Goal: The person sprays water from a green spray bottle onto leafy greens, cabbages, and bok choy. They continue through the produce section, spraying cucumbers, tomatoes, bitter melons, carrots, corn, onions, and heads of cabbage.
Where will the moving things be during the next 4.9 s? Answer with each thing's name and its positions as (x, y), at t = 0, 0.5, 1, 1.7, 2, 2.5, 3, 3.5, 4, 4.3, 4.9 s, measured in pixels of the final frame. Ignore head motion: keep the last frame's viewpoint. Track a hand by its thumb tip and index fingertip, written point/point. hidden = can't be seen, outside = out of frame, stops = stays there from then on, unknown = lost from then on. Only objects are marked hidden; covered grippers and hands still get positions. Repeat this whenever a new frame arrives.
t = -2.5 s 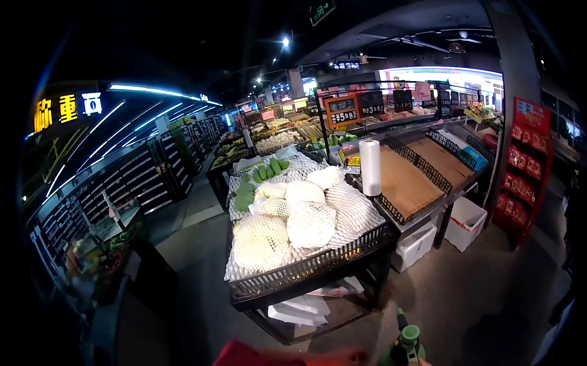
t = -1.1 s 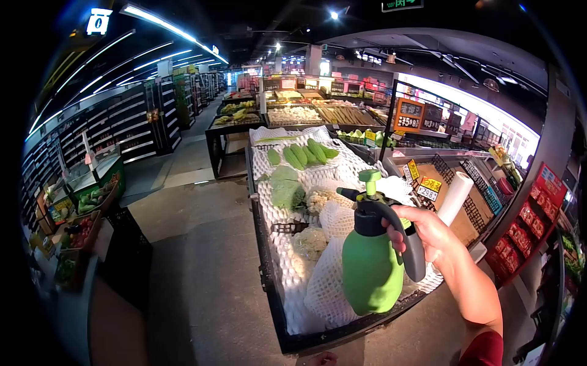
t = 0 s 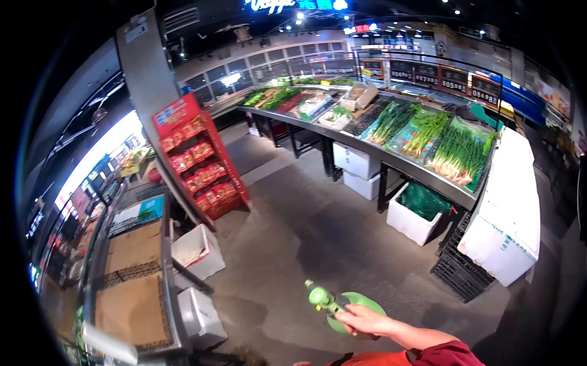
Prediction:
green pump spray bottle: (347, 312) (343, 213) (338, 161) (343, 111) (345, 102) (346, 98) (314, 96) (281, 108) (270, 109) (263, 106) (244, 108)

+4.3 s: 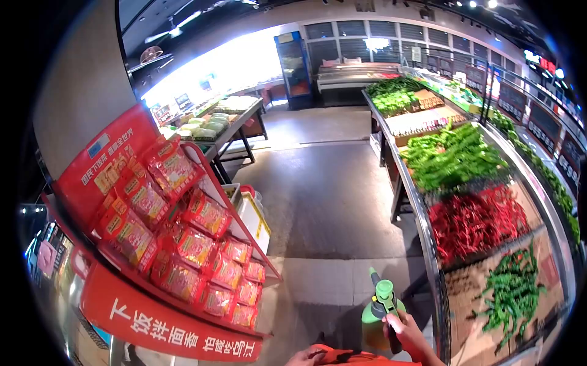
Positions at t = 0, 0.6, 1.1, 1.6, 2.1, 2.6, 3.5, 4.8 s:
green pump spray bottle: (382, 318) (331, 182) (315, 131) (295, 124) (271, 117) (257, 106) (219, 107) (220, 102)
left hand: (324, 355)/(327, 352) (330, 178)/(328, 177) (306, 109)/(304, 112) (290, 114)/(287, 116) (267, 113)/(266, 115) (247, 98)/(247, 99) (222, 123)/(220, 123) (225, 121)/(224, 122)
right hand: (388, 316)/(385, 322) (328, 199)/(325, 188) (320, 149)/(316, 147) (297, 135)/(294, 134) (273, 120)/(271, 122) (261, 113)/(258, 115) (221, 104)/(222, 107) (221, 99)/(221, 101)

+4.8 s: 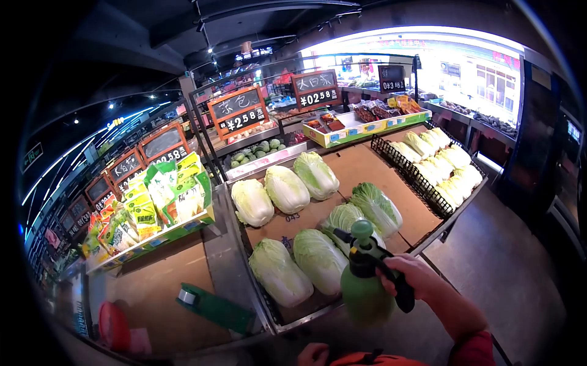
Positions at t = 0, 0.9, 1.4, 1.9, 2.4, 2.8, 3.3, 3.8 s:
green pump spray bottle: (367, 277) (422, 304) (434, 297) (391, 309) (418, 306) (469, 275) (512, 238) (512, 201)
left hand: (327, 350)/(326, 346) (355, 355)/(355, 350) (359, 351)/(359, 346) (350, 342)/(352, 337) (372, 332)/(374, 327) (427, 313)/(428, 310) (472, 284)/(471, 281) (491, 236)/(491, 235)
right hand: (387, 258)/(380, 273) (445, 299)/(437, 307) (452, 295)/(445, 304) (406, 311)/(403, 319) (428, 311)/(428, 320) (482, 275)/(476, 283) (519, 239)/(516, 243) (520, 199)/(518, 204)

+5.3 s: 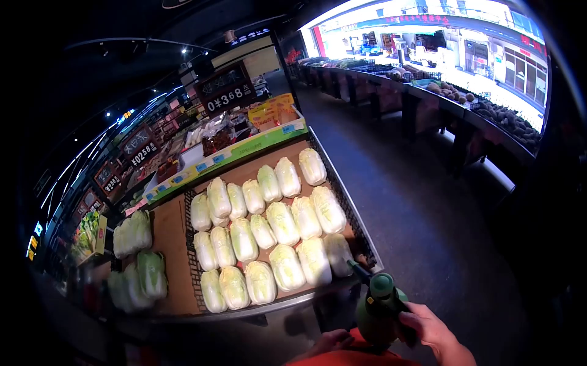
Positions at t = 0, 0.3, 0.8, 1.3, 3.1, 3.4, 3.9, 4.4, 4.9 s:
green pump spray bottle: (381, 310) (429, 237) (475, 187) (471, 139) hidden (325, 83) (306, 85) (298, 83) (285, 87)
left hand: (350, 341)/(351, 339) (409, 287)/(409, 286) (449, 214)/(448, 214) (440, 170)/(438, 171) unknown
right hand: (400, 314)/(393, 321) (444, 249)/(437, 257) (479, 186)/(478, 193) (471, 139)/(469, 146) unknown

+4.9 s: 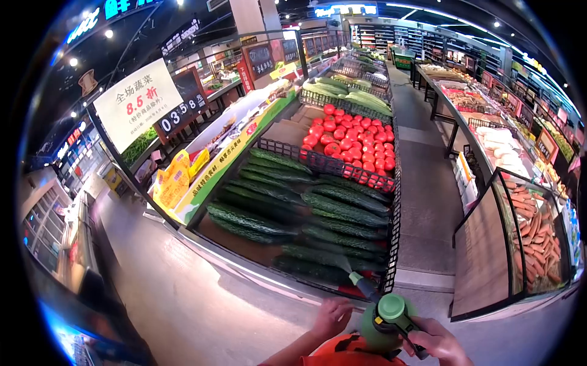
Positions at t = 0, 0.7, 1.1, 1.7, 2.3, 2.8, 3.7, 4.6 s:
green pump spray bottle: (386, 322) (457, 296) (474, 298) (483, 286) (492, 274) (482, 214) (463, 131) (424, 97)
left hand: (349, 312)/(351, 307) (390, 331)/(391, 327) (411, 337)/(412, 333) (428, 335)/(429, 331) (442, 318)/(442, 314) (442, 259)/(440, 257) (438, 178)/(435, 178) (418, 125)/(418, 125)
right hand: (410, 336)/(400, 338) (478, 292)/(470, 300) (488, 297)/(484, 304) (494, 282)/(490, 290) (500, 271)/(497, 278) (490, 211)/(487, 220) (467, 132)/(467, 136) (429, 95)/(428, 99)

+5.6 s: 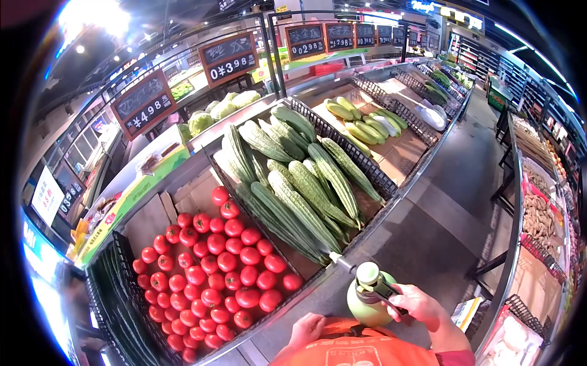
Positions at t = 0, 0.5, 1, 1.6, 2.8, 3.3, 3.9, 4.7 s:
green pump spray bottle: (371, 295) (416, 285) (357, 241) (309, 190) (363, 240) (413, 311) (452, 346) outside
left hand: (323, 320)/(323, 319) (327, 321)/(328, 320) (316, 317)/(315, 316) (294, 313)/(293, 312) (316, 296)/(315, 295) (342, 307)/(341, 308) (382, 315)/(378, 315) (435, 324)/(431, 323)
right hand: (391, 299)/(384, 305) (435, 278)/(427, 285) (385, 230)/(379, 240) (325, 148)/(322, 162) (365, 229)/(359, 245) (418, 309)/(411, 314) (459, 345)/(448, 350) outside

